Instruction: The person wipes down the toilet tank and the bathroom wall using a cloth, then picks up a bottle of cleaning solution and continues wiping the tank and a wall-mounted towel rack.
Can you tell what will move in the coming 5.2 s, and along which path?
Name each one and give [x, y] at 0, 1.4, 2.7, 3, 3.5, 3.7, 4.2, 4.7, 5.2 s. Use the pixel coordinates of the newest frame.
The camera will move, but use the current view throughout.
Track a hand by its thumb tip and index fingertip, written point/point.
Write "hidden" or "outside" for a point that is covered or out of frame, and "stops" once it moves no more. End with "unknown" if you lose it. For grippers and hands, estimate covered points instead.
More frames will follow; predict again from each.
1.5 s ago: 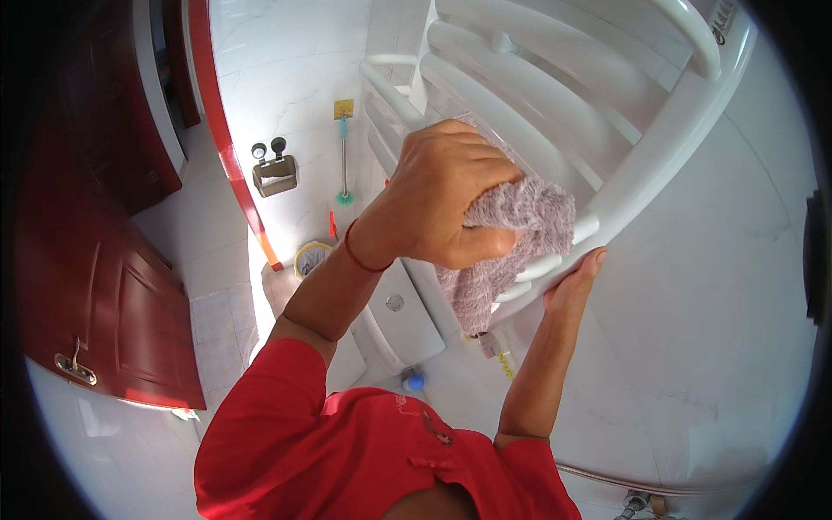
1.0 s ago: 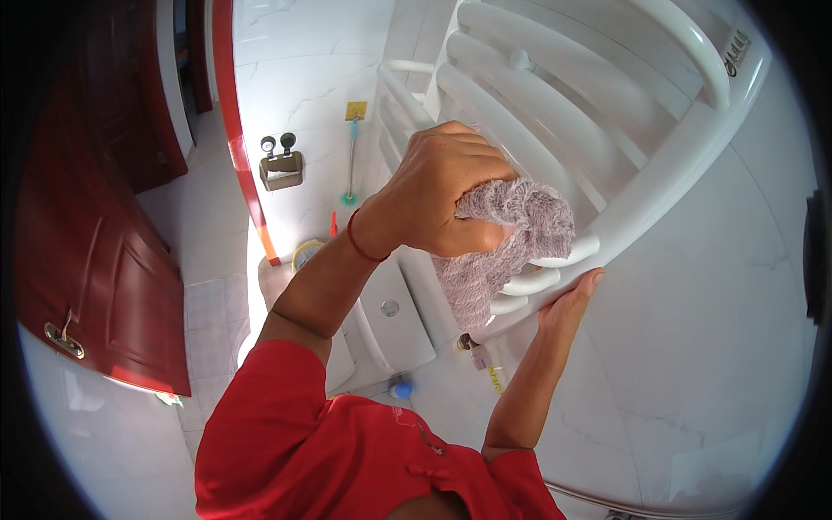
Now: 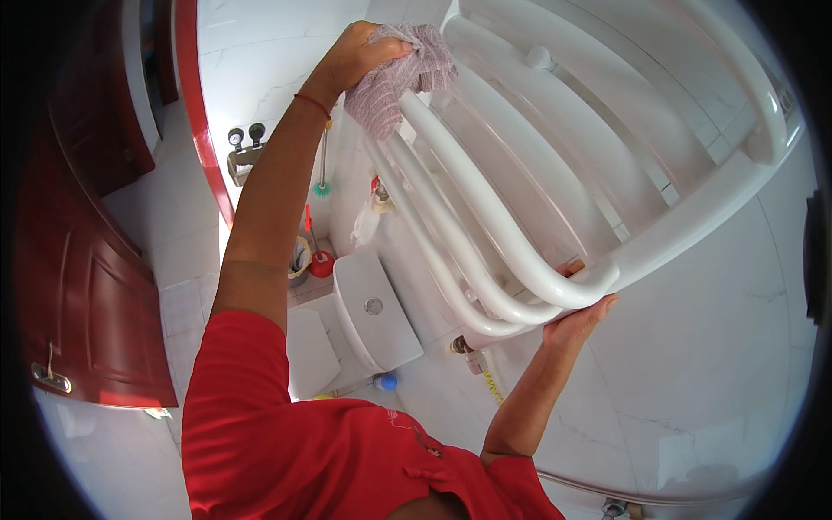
mauve striped cloth: [400, 75] [311, 58] [439, 43] [438, 45] [483, 112] [528, 152] [545, 82] [648, 201] [582, 150]
left hand: [405, 47]/[407, 57] [274, 55]/[297, 24] [436, 34]/[415, 21] [456, 37]/[441, 34] [512, 88]/[516, 100] [525, 142]/[523, 150] [608, 117]/[618, 84] [631, 177]/[662, 191] [566, 139]/[586, 146]
right hand: [626, 298]/[584, 268] [600, 271]/[572, 245] [600, 268]/[571, 238] [598, 271]/[559, 240] [596, 267]/[556, 237] [590, 263]/[556, 235] [597, 268]/[563, 235] [597, 269]/[566, 243] [602, 281]/[575, 254]

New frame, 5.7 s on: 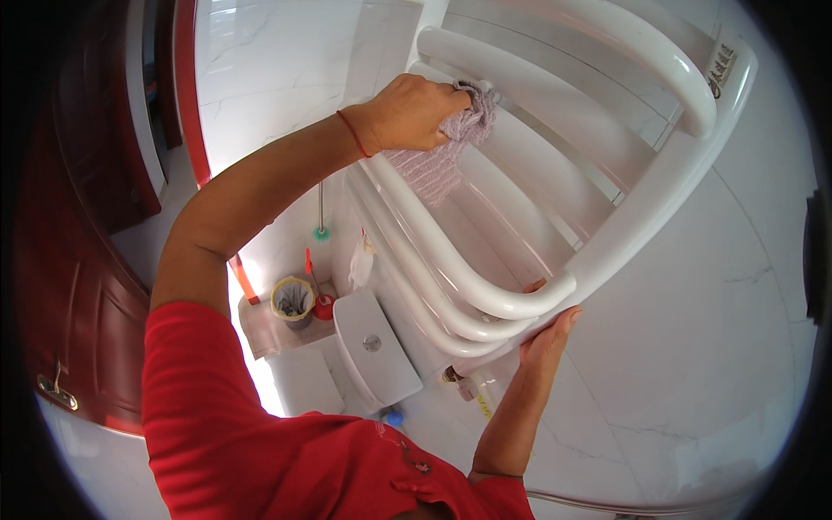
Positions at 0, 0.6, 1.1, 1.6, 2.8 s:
mauve striped cloth: [445, 140] [419, 64] [476, 50] [604, 105] [463, 102]
left hand: [443, 134]/[458, 111] [415, 57]/[410, 42] [479, 30]/[495, 5] [596, 149]/[633, 120] [454, 101]/[467, 78]
right hand: [588, 306]/[555, 286] [592, 304]/[557, 286] [584, 301]/[552, 281] [576, 296]/[544, 274] [574, 293]/[551, 268]

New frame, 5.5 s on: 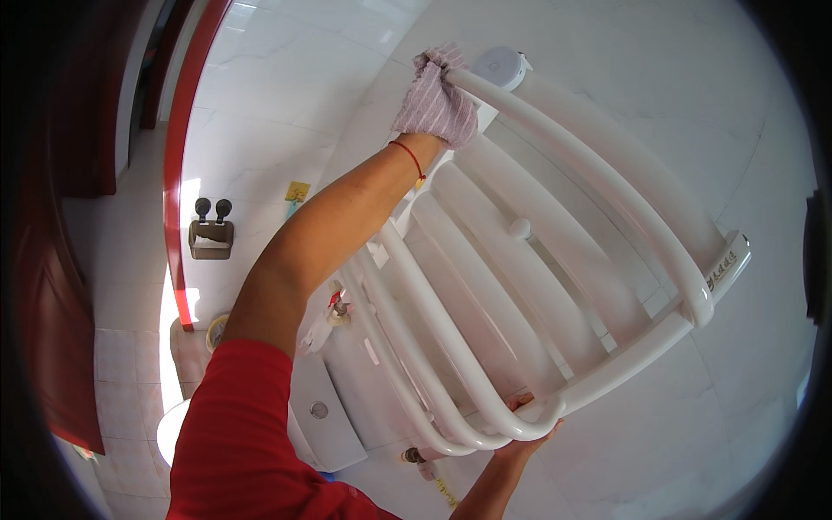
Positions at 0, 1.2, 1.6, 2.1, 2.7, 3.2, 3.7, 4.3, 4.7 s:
mauve striped cloth: [437, 101] [432, 108] [562, 182] [701, 333] [553, 34] [569, 103] [669, 202] [631, 173] [731, 269]
left hand: [433, 71]/[435, 63] [424, 71]/[431, 63] [587, 172]/[575, 121] [699, 345]/[714, 329] [591, 27]/[577, 21] [603, 104]/[574, 81] [703, 205]/[698, 179] [640, 174]/[636, 148] [729, 315]/[737, 318]
right hand: [575, 424]/[529, 402] [560, 410]/[534, 390] [551, 403]/[529, 385] [538, 398]/[512, 378] [537, 401]/[505, 376] [530, 394]/[500, 374] [538, 402]/[503, 377] [534, 398]/[502, 375] [542, 398]/[517, 377]

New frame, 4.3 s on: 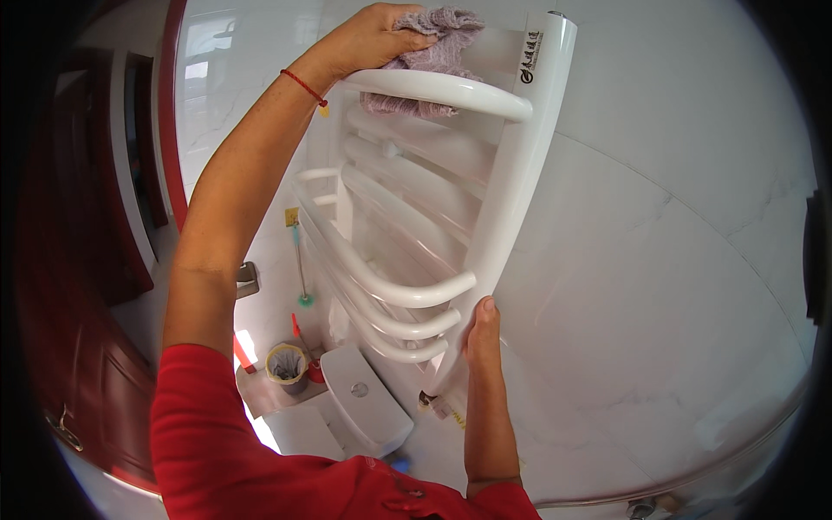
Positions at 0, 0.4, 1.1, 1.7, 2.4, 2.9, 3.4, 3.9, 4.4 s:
mauve striped cloth: [426, 55] [518, 41] [524, 231] [498, 279] [486, 304] [477, 239] [502, 257] [513, 295] [509, 278]
left hand: [423, 50]/[425, 35] [568, 82]/[572, 75] [553, 279]/[549, 273] [508, 329]/[518, 318] [402, 296]/[406, 268] [396, 274]/[390, 278] [404, 274]/[394, 282] [404, 275]/[392, 282] [396, 279]/[389, 280]
right hand: [485, 294]/[464, 288] [502, 295]/[480, 286] [503, 295]/[494, 287] [518, 407]/[589, 373] [458, 318]/[498, 316] [447, 251]/[513, 223] [487, 265]/[531, 231] [493, 315]/[552, 288] [482, 298]/[544, 277]

